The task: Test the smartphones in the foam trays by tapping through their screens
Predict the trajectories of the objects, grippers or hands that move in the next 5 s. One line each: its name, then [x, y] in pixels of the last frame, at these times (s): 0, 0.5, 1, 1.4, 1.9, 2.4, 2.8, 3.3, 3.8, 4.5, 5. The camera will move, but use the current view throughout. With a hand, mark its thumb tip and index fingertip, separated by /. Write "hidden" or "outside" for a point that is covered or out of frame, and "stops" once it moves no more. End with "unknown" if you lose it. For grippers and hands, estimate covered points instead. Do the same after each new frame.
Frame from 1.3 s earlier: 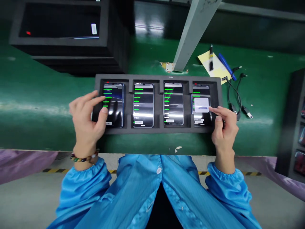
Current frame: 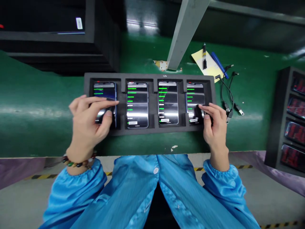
left hand: [111, 112]/[115, 104] [92, 110]/[97, 103] [78, 124]/[88, 116] [84, 130]/[95, 122] [90, 101]/[88, 90] [87, 100]/[85, 91] [88, 106]/[95, 102] [116, 112]/[121, 102] [156, 114]/[163, 106] [147, 108]/[153, 95] [83, 114]/[90, 106]
right hand: [207, 116]/[201, 107] [185, 123]/[176, 115] [148, 124]/[138, 117] [170, 120]/[162, 111] [212, 107]/[212, 96] [212, 106]/[212, 96] [208, 110]/[201, 103] [207, 107]/[202, 96] [210, 119]/[203, 109] [205, 118]/[199, 109] [169, 122]/[159, 114]

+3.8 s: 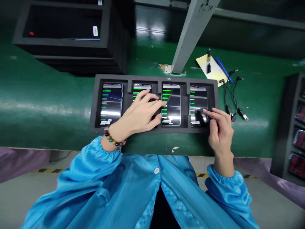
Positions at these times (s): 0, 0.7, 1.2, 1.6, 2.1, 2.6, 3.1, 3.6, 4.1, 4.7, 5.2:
black foam tray with four phones: [156, 104] [156, 104] [156, 104] [156, 104] [156, 104] [173, 122] [176, 129] [273, 126] [268, 117] [263, 108] [273, 102]
yellow paper sheet: [212, 69] [212, 69] [212, 69] [212, 69] [212, 69] [212, 69] [212, 69] [212, 69] [209, 66] [195, 69] [193, 76]
blue plastic tool: [224, 69] [224, 69] [224, 69] [224, 69] [224, 69] [224, 69] [224, 69] [224, 66] [224, 62] [210, 67] [212, 74]
bunch of short black USB cables: [233, 98] [233, 98] [233, 98] [233, 98] [233, 98] [233, 98] [233, 98] [232, 102] [232, 105] [219, 105] [219, 102]
black marker pen: [209, 61] [209, 61] [209, 61] [209, 61] [209, 61] [209, 61] [209, 61] [209, 61] [209, 61] [209, 61] [215, 47]
left hand: [159, 114]/[166, 107] [151, 108]/[157, 96] [92, 111]/[99, 104] [90, 122]/[101, 117] [86, 113]/[91, 101] [96, 113]/[103, 101] [96, 105]/[115, 96] [179, 113]/[180, 110] [231, 102]/[235, 90] [208, 104]/[213, 95] [209, 52]/[210, 50]
right hand: [213, 121]/[206, 112] [208, 120]/[202, 111] [172, 122]/[162, 114] [163, 121]/[154, 111] [223, 110]/[224, 101] [242, 125]/[225, 130] [255, 143]/[234, 143] outside unknown

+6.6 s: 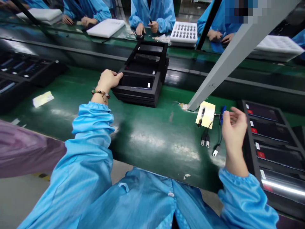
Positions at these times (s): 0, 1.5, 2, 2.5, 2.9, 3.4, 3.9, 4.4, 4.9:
black four-slot foam tray: [143, 65] hidden [148, 144] [151, 147] stops
blue-edged smartphone: [135, 81] hidden [112, 143] [116, 138] [113, 136] [108, 141] [120, 150] [111, 156] [107, 158]
blue-edged smartphone: [142, 67] hidden [137, 143] [138, 145] stops
smartphone with smudged screen film: [147, 58] hidden [161, 144] [162, 144] [162, 144] [162, 145] [165, 152] [164, 158] [163, 144]
blue-edged smartphone: [151, 48] hidden [186, 147] [188, 146] [189, 154] [190, 151] stops
right hand: [218, 112]/[219, 108] [179, 131]/[168, 130] [200, 160]/[206, 163] [186, 151]/[192, 140] [186, 162]/[189, 149] [158, 159]/[164, 144] [164, 158]/[166, 142] [154, 179]/[163, 149] [192, 143]/[196, 132]

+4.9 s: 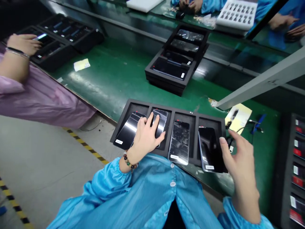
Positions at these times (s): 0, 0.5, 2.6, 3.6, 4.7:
blue-edged smartphone: [129, 130] [129, 130] [144, 111] [142, 111] [145, 111]
blue-edged smartphone: [157, 127] [163, 117] [158, 123] stops
blue-edged smartphone: [212, 149] [211, 146] [214, 144] [213, 140] [218, 138]
left hand: [163, 132]/[158, 116] [171, 119]/[167, 105] [147, 111]/[143, 102] [148, 110]/[144, 103] [170, 121]/[170, 113]
right hand: [219, 141]/[224, 132] [218, 136]/[219, 128] [206, 149]/[218, 139] [203, 145]/[215, 141] [187, 146]/[199, 133]

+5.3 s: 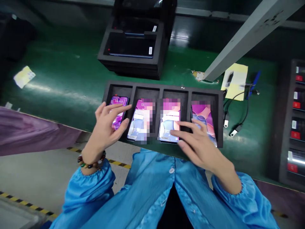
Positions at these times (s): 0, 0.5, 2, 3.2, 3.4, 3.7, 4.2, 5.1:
left hand: [127, 120]/[130, 110] [99, 109]/[100, 97] [129, 116]/[132, 111] [164, 133]/[171, 124] [130, 119]/[133, 109] [118, 122]/[121, 115] [107, 124]/[112, 117] [105, 130]/[113, 124]
right hand: [183, 138]/[175, 128] [224, 122]/[218, 108] [233, 132]/[220, 121] [231, 128]/[217, 120] [210, 131]/[198, 121] [204, 130]/[192, 120] [207, 131]/[195, 121] [210, 130]/[197, 121]

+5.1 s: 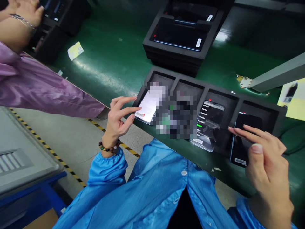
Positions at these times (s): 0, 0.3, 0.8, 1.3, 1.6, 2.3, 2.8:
left hand: [134, 114]/[142, 110] [137, 113]/[143, 110] [139, 111]/[145, 111] [133, 113]/[140, 113] [138, 116]/[144, 115] [136, 104]/[142, 99] [139, 109]/[145, 107]
right hand: [251, 147]/[235, 132] [251, 146]/[235, 132] [249, 146]/[234, 131] [247, 145]/[233, 132] [246, 145]/[232, 132] [245, 144]/[231, 130] [242, 143]/[229, 129]

